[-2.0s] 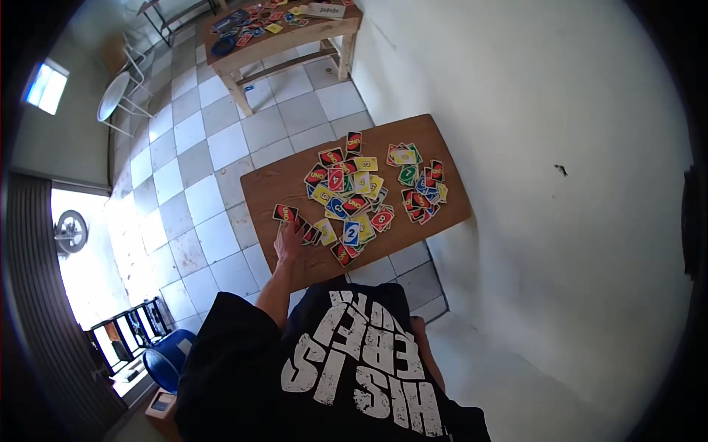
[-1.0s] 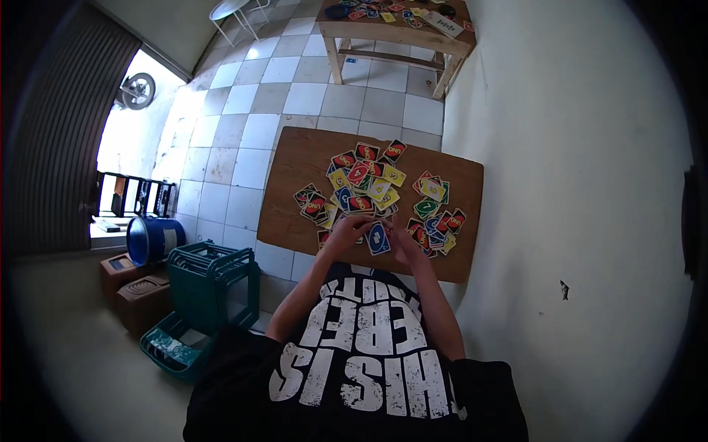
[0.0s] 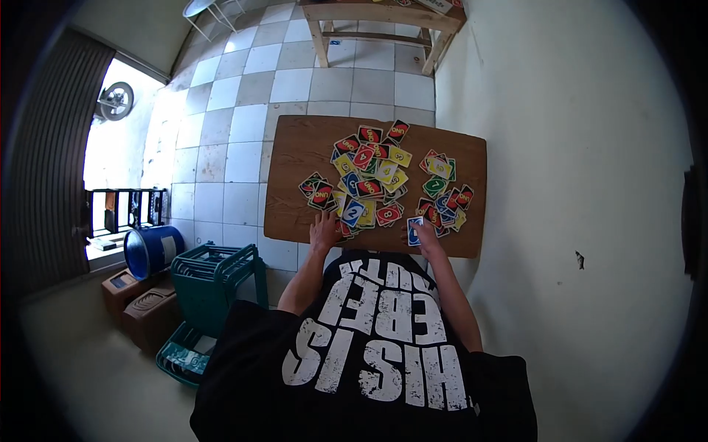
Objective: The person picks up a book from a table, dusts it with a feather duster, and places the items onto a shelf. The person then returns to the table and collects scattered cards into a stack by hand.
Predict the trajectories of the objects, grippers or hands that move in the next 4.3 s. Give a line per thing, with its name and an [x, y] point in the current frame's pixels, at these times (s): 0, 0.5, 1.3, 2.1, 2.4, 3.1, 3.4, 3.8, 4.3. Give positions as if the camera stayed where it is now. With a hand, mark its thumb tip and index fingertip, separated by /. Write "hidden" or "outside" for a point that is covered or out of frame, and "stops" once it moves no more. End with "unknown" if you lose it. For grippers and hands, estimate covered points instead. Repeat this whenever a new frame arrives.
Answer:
stack of UNO cards: [415, 231] [403, 245] [396, 213] [400, 227] [398, 227] [423, 245] [425, 244] [437, 254] [425, 243]
blue UNO card: [415, 231] [403, 245] hidden hidden hidden hidden hidden hidden hidden
black-backed UNO card: hidden hidden [390, 216] [399, 227] [398, 227] hidden hidden hidden hidden
blue 2 UNO card: [353, 212] [353, 212] [353, 212] [353, 212] [353, 212] [353, 212] [353, 212] [363, 216] [420, 242]
left hand: [339, 231]/[334, 215] [336, 220]/[330, 215] [381, 233]/[390, 220] [402, 248]/[409, 208] [397, 242]/[403, 207] [355, 213]/[357, 200] [358, 221]/[356, 204] [362, 213]/[355, 210] [418, 235]/[411, 233]
right hand: [411, 223]/[409, 221] [400, 236]/[398, 235] [397, 203]/[392, 194] [410, 222]/[400, 217] [405, 223]/[396, 222] [426, 235]/[420, 238] [428, 234]/[423, 237] [438, 244]/[434, 248] [429, 235]/[421, 238]

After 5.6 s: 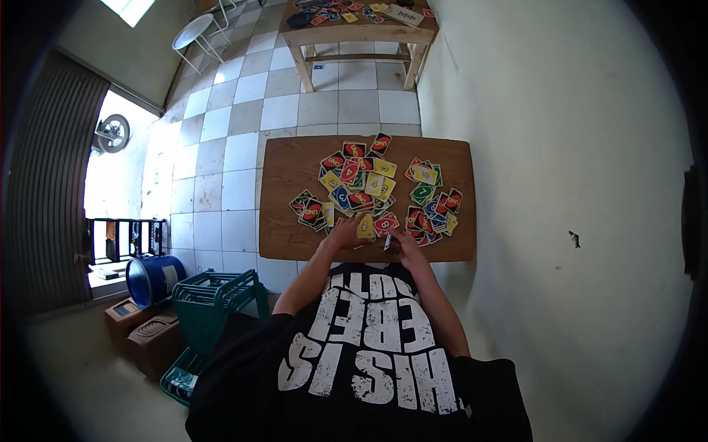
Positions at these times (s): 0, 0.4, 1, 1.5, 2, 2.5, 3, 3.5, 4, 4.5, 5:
stack of UNO cards: [388, 240] [399, 253] [402, 239] [378, 230] [381, 219] [377, 213] [395, 220] [407, 224] [387, 209] [371, 208] [369, 230]
blue 2 UNO card: [388, 240] [399, 254] [402, 239] hidden hidden hidden hidden hidden hidden hidden hidden
yellow UNO card: [365, 227] [365, 227] [362, 213] [377, 233] [381, 219] [377, 214] [395, 221] [408, 226] [387, 209] [370, 205] hidden
blue 6 UNO card: hidden hidden [365, 226] [365, 226] [365, 226] [365, 226] [365, 226] [365, 226] [331, 222] [366, 221] [366, 232]
left hand: [370, 245]/[364, 214] [359, 224]/[361, 212] [356, 214]/[352, 215] [375, 230]/[371, 211] [386, 240]/[375, 200] [382, 235]/[372, 195] [358, 232]/[350, 214] [357, 219]/[351, 208] [322, 221]/[319, 221] [355, 217]/[351, 216] [374, 244]/[360, 212]
right hand: [392, 229]/[389, 231] [404, 249]/[399, 250] [408, 233]/[403, 232] [386, 223]/[376, 222] [388, 213]/[381, 210] [385, 209]/[378, 206] [400, 217]/[397, 215] [412, 220]/[408, 218] [392, 205]/[388, 205] [375, 206]/[367, 209] [373, 224]/[367, 224]

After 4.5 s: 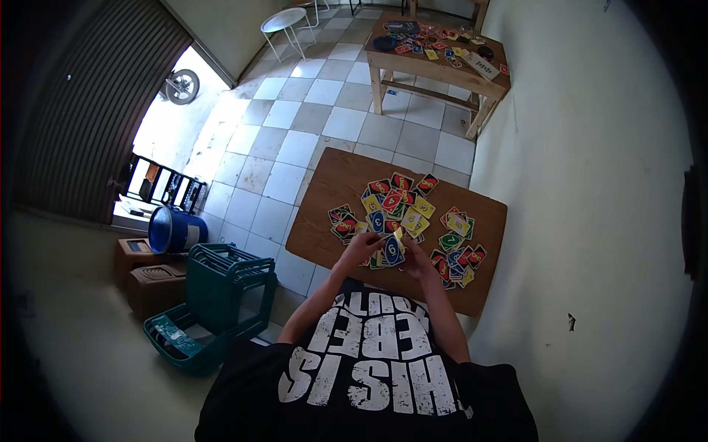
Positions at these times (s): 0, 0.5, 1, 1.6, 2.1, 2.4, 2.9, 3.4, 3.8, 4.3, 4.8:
stack of UNO cards: [399, 240] [391, 259] [396, 251] [398, 246] [384, 249] [399, 258] [403, 266] [397, 259] stops
blue 6 UNO card: [392, 250] [388, 260] [398, 254] [403, 249] [388, 251] [403, 260] [406, 269] [400, 261] hidden hidden hidden
red 5 UNO card: [363, 255] [363, 255] [363, 255] [363, 255] [363, 255] [363, 255] [363, 255] [360, 239] [391, 247] [396, 249] [394, 254]
left hand: [383, 242]/[380, 241] [392, 272]/[388, 240] [397, 271]/[398, 233] [396, 262]/[402, 228] [382, 266]/[390, 233] [367, 264]/[374, 244] [362, 251]/[368, 239] [363, 230]/[361, 226] [393, 237]/[394, 232] [395, 259]/[402, 233] [388, 272]/[405, 238]
right hand: [404, 239]/[396, 239] [397, 254]/[391, 252] [402, 248]/[398, 244] [408, 243]/[402, 239] [394, 245]/[389, 243] [405, 253]/[402, 252] [408, 261]/[404, 261] [403, 255]/[400, 254] [404, 251]/[398, 247] stops

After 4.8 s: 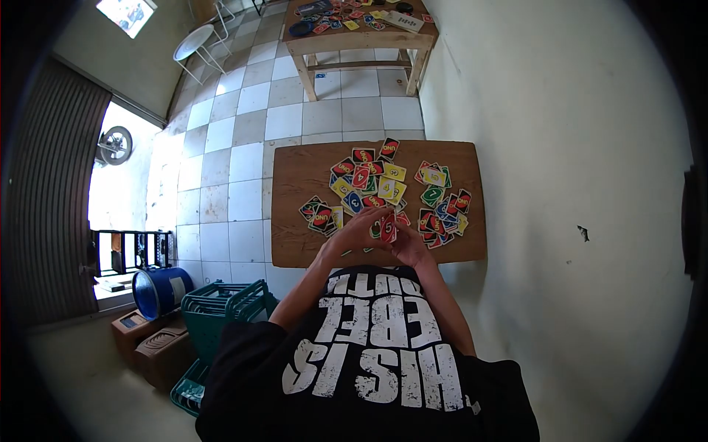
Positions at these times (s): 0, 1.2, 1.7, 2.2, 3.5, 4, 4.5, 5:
green 3 UNO card: [340, 242] [340, 242] [340, 242] [340, 242] [392, 229] stops
left hand: [387, 248]/[392, 207] [383, 242]/[382, 204] [380, 245]/[379, 206] [343, 254]/[334, 228] [390, 218]/[390, 209] [394, 247]/[396, 207] stops

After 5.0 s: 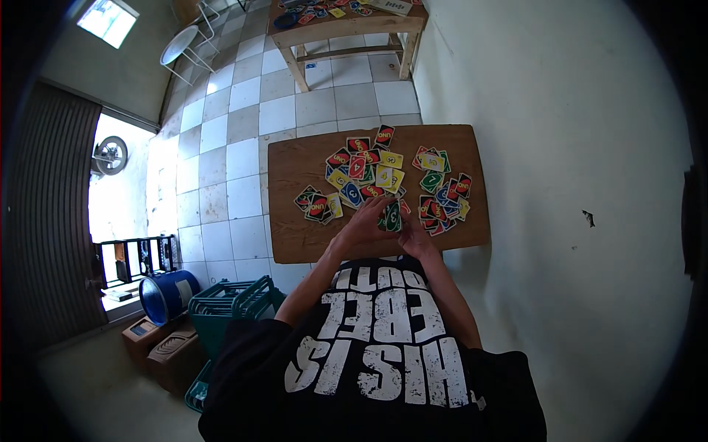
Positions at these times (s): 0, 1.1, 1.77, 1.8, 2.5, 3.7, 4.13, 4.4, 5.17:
stack of UNO cards: [392, 217] [424, 235] [416, 213] [415, 213] [408, 219] [382, 204] [380, 198] [389, 197] [391, 215]
green 3 UNO card: [392, 217] [423, 236] [414, 213] [412, 213] hidden hidden hidden hidden hidden
green 0 UNO card: [378, 216] [378, 216] [359, 206] [359, 207] [403, 222] [382, 205] [381, 199] [389, 197] [389, 214]
left hand: [395, 238]/[393, 198] [381, 214]/[369, 205] [355, 206]/[352, 209] [356, 206]/[353, 210] [403, 219]/[388, 210] [382, 224]/[383, 183] [381, 220]/[380, 176] [395, 220]/[389, 175] [401, 235]/[384, 197]
right hand: [404, 211]/[395, 210] [430, 235]/[425, 232] [424, 210]/[418, 210] [422, 209]/[417, 210] [417, 215]/[404, 214] [391, 202]/[380, 199] [393, 188]/[378, 186] [400, 187]/[388, 183] [402, 208]/[387, 209]

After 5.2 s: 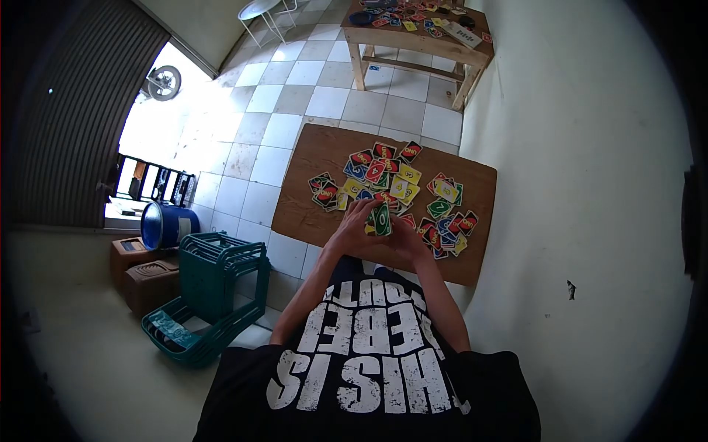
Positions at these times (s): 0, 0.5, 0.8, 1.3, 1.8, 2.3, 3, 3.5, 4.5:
stack of UNO cards: [382, 219] [384, 216] [385, 220] [394, 218] [391, 212] [393, 211] [388, 215] [385, 218] [393, 233]
green 4 UNO card: hidden [363, 206] [362, 207] [357, 206] [358, 205] [392, 211] [388, 215] [385, 218] [393, 233]
left hand: [384, 240]/[381, 201] [362, 219]/[353, 210] [364, 213]/[351, 214] [358, 206]/[352, 204] [358, 206]/[354, 208] [392, 212]/[379, 202] [393, 236]/[389, 196] [389, 238]/[386, 199] [358, 223]/[354, 221]
right hand: [394, 217]/[382, 213] [393, 212]/[386, 212] [396, 216]/[390, 217] [403, 216]/[398, 216] [402, 209]/[391, 208] [406, 210]/[395, 203] [401, 212]/[391, 205] [396, 215]/[385, 212] [399, 228]/[393, 231]

